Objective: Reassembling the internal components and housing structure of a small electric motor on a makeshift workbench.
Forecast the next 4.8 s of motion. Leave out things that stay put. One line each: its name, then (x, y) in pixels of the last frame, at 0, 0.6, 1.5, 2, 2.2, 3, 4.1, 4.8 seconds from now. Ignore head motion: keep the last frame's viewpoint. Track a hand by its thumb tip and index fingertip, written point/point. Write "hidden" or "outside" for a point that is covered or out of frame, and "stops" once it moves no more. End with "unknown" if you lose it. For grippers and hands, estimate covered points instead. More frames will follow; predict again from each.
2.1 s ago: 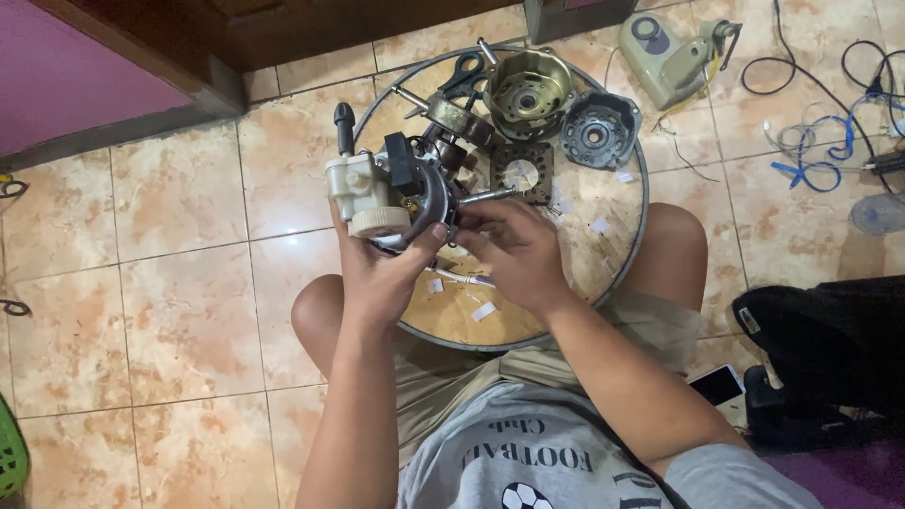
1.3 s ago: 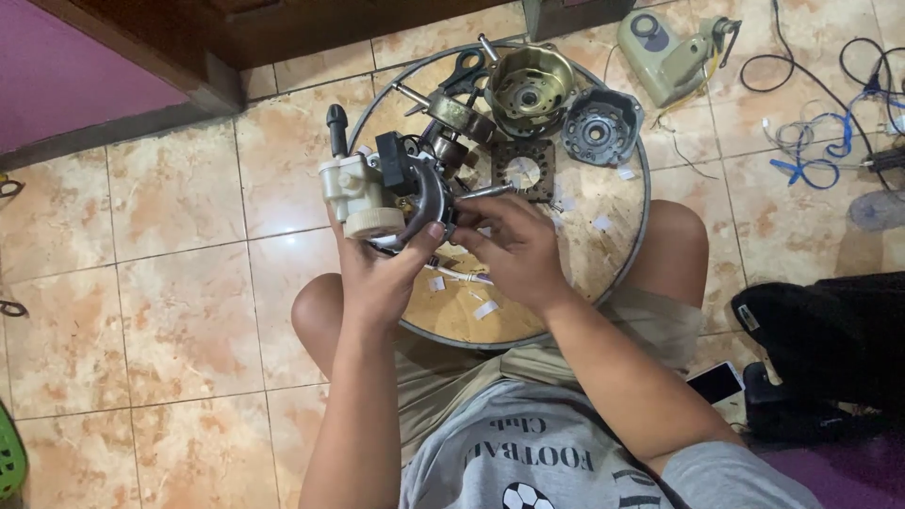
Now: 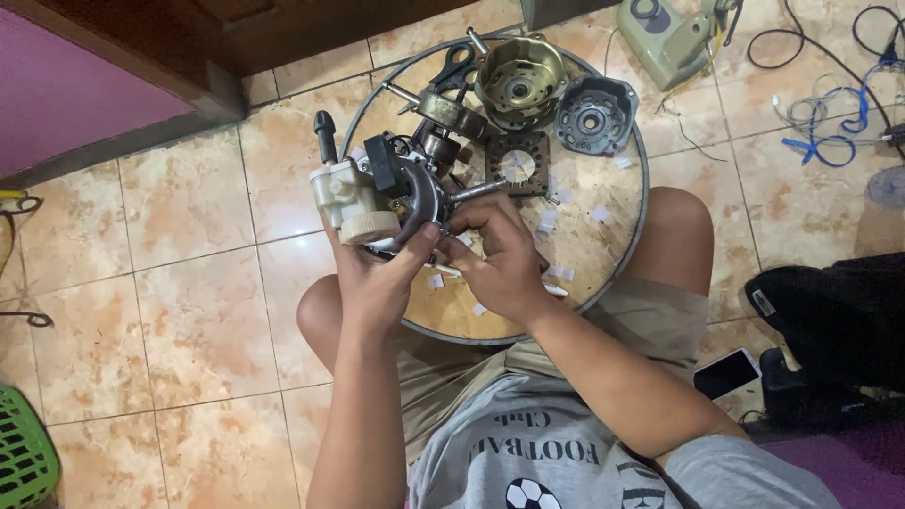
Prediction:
electric fan motor with white gearbox: (386, 198) (393, 217) (393, 217) (387, 212) (394, 203) (410, 190) (398, 198) (392, 214)
left hand: (442, 234)/(369, 184) (438, 270)/(374, 164) (424, 277)/(366, 177) (421, 268)/(365, 178) (422, 270)/(370, 182) (358, 216)/(366, 191) (361, 210)/(363, 196) (436, 270)/(351, 172)
right hand: (442, 237)/(453, 225) (490, 177)/(495, 140) (444, 191)/(445, 184) (480, 198)/(456, 216) (442, 204)/(450, 162) (463, 185)/(463, 199) (444, 200)/(454, 185) (447, 220)/(446, 188)

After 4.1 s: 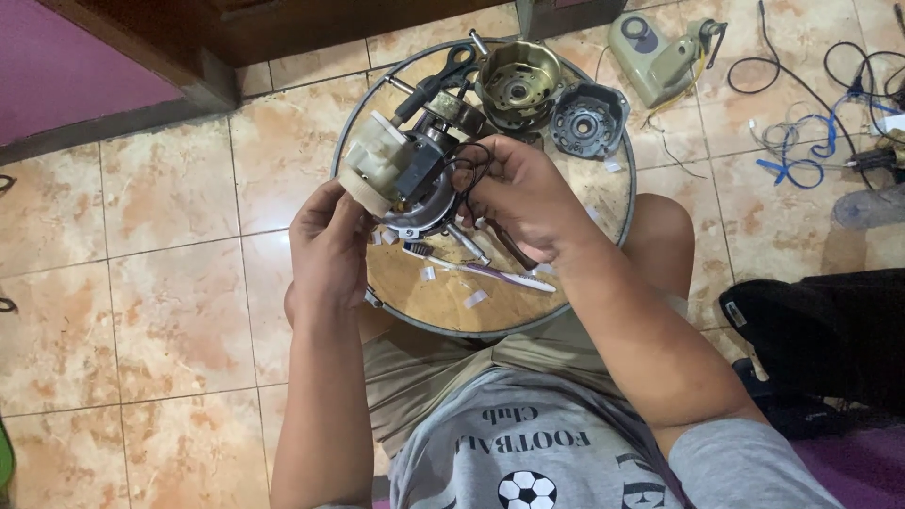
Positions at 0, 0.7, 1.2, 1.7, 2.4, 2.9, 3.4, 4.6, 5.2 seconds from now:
electric fan motor with white gearbox: (403, 175) (398, 189) (399, 187) (391, 188) (386, 183) (386, 190) (386, 203) (398, 196) (386, 185)
square brown stator core: hidden hidden (512, 157) (512, 157) (512, 157) (512, 157) (512, 157) (518, 177) (521, 159)
left hand: (365, 185)/(366, 174) (439, 245)/(360, 144) (444, 239)/(378, 160) (451, 239)/(402, 165) (430, 232)/(398, 169) (428, 238)/(398, 172) (429, 249)/(380, 175) (450, 239)/(399, 170) (438, 237)/(398, 171)
right hand: (449, 179)/(459, 167) (452, 197)/(451, 168) (480, 207)/(473, 179) (557, 192)/(550, 185) (549, 203)/(553, 197) (564, 199)/(561, 192) (551, 211)/(522, 177) (520, 209)/(528, 200) (534, 179)/(532, 161)

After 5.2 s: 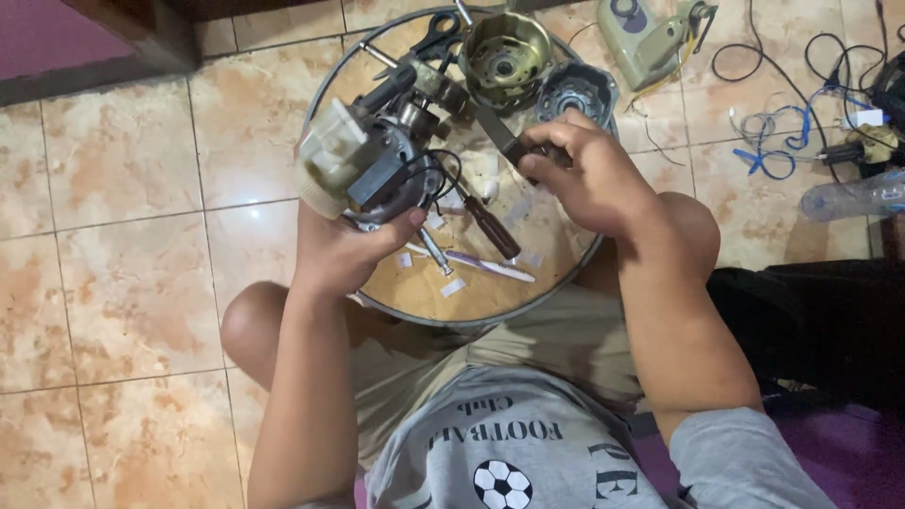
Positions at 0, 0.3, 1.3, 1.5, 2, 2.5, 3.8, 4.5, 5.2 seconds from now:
electric fan motor with white gearbox: (368, 165) (368, 180) (387, 185) (388, 184) (390, 184) (397, 183) (446, 162) (431, 152) (370, 174)
square brown stator core: (512, 141) (517, 149) (506, 158) stops
left hand: (424, 224)/(381, 150) (435, 230)/(390, 154) (450, 230)/(389, 145) (437, 230)/(358, 128) (440, 228)/(361, 128) (437, 227)/(369, 118) (369, 221)/(346, 154) (284, 221)/(268, 169) (379, 243)/(308, 149)
right hand: (523, 163)/(521, 143) (529, 176)/(524, 154) (508, 192)/(511, 186) (553, 182)/(536, 155) (541, 198)/(542, 171) (503, 218)/(490, 205) (476, 184)/(472, 139) (483, 161)/(474, 159) (452, 222)/(441, 199)

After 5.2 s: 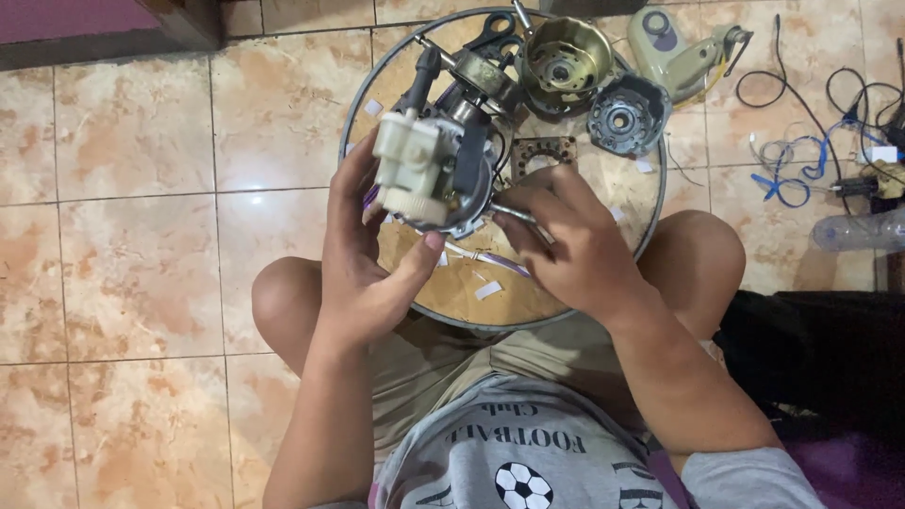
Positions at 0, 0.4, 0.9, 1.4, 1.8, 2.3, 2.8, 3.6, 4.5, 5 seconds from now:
electric fan motor with white gearbox: (433, 170) (407, 152) (363, 157) (435, 164) (449, 165) (474, 162) (433, 174) (391, 161) (421, 181) (441, 177)
long thin metal screw: hidden hidden (632, 174) (569, 192) (559, 196) (580, 171) (596, 150) (596, 147) (546, 188) hidden
left hand: (437, 240)/(377, 139) (449, 208)/(360, 119) (334, 172)/(351, 143) (374, 155)/(433, 147) (374, 157)/(456, 147) (422, 161)/(473, 135) (481, 220)/(431, 151) (434, 209)/(360, 141) (479, 227)/(439, 159) (496, 223)/(416, 130)
right hand: (504, 225)/(498, 201) (484, 229)/(484, 201) (617, 192)/(608, 161) (580, 206)/(568, 181) (590, 241)/(570, 189) (655, 158)/(633, 142) (603, 169)/(605, 159) (607, 164)/(597, 153) (558, 184)/(542, 173) (534, 191)/(537, 186)

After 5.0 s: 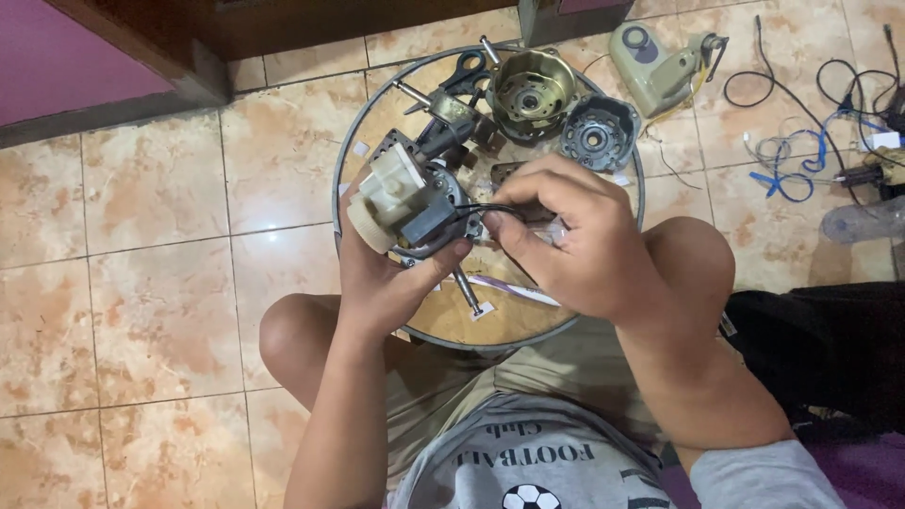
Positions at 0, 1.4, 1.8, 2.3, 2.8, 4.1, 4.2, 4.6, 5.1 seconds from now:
electric fan motor with white gearbox: (410, 206) (418, 210) (410, 213) (433, 231) (438, 231) (467, 244) (465, 243) (462, 243) (456, 239)
long thin metal screw: hidden (522, 199) (509, 191) (482, 174) (473, 165) (513, 188) (512, 190) (501, 188) (495, 179)
left hand: (466, 246)/(384, 166) (470, 252)/(394, 160) (462, 268)/(399, 171) (456, 290)/(438, 181) (468, 290)/(443, 175) (445, 232)/(465, 238) (436, 228)/(462, 240) (421, 243)/(460, 255) (421, 264)/(461, 268)
right hand: (492, 215)/(495, 209) (520, 215)/(513, 180) (503, 206)/(508, 181) (488, 189)/(492, 167) (487, 180)/(484, 156) (518, 194)/(529, 185) (513, 194)/(523, 183) (501, 195)/(514, 183) (492, 188)/(507, 173)

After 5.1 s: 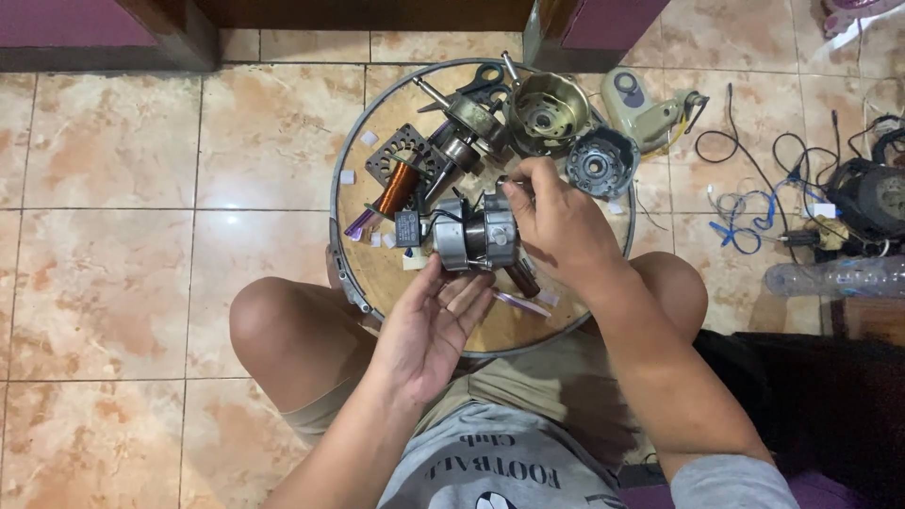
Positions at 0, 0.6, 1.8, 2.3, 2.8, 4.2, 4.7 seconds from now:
electric fan motor with white gearbox: (464, 233) (476, 218) stops
long thin metal screw: (509, 180) (523, 199) (500, 239) (488, 250) (487, 243) hidden (502, 256)
left hand: (429, 253)/(459, 264) (456, 279)/(451, 251) (486, 235)/(488, 230) (481, 258)/(480, 244) (482, 241)/(485, 236) (500, 256)/(506, 244) (501, 258)/(499, 247)
right hand: (507, 188)/(520, 176) (525, 216)/(526, 199) (511, 255)/(509, 229) (507, 268)/(504, 249) (512, 246)/(501, 235) (511, 259)/(514, 245) (516, 260)/(520, 249)

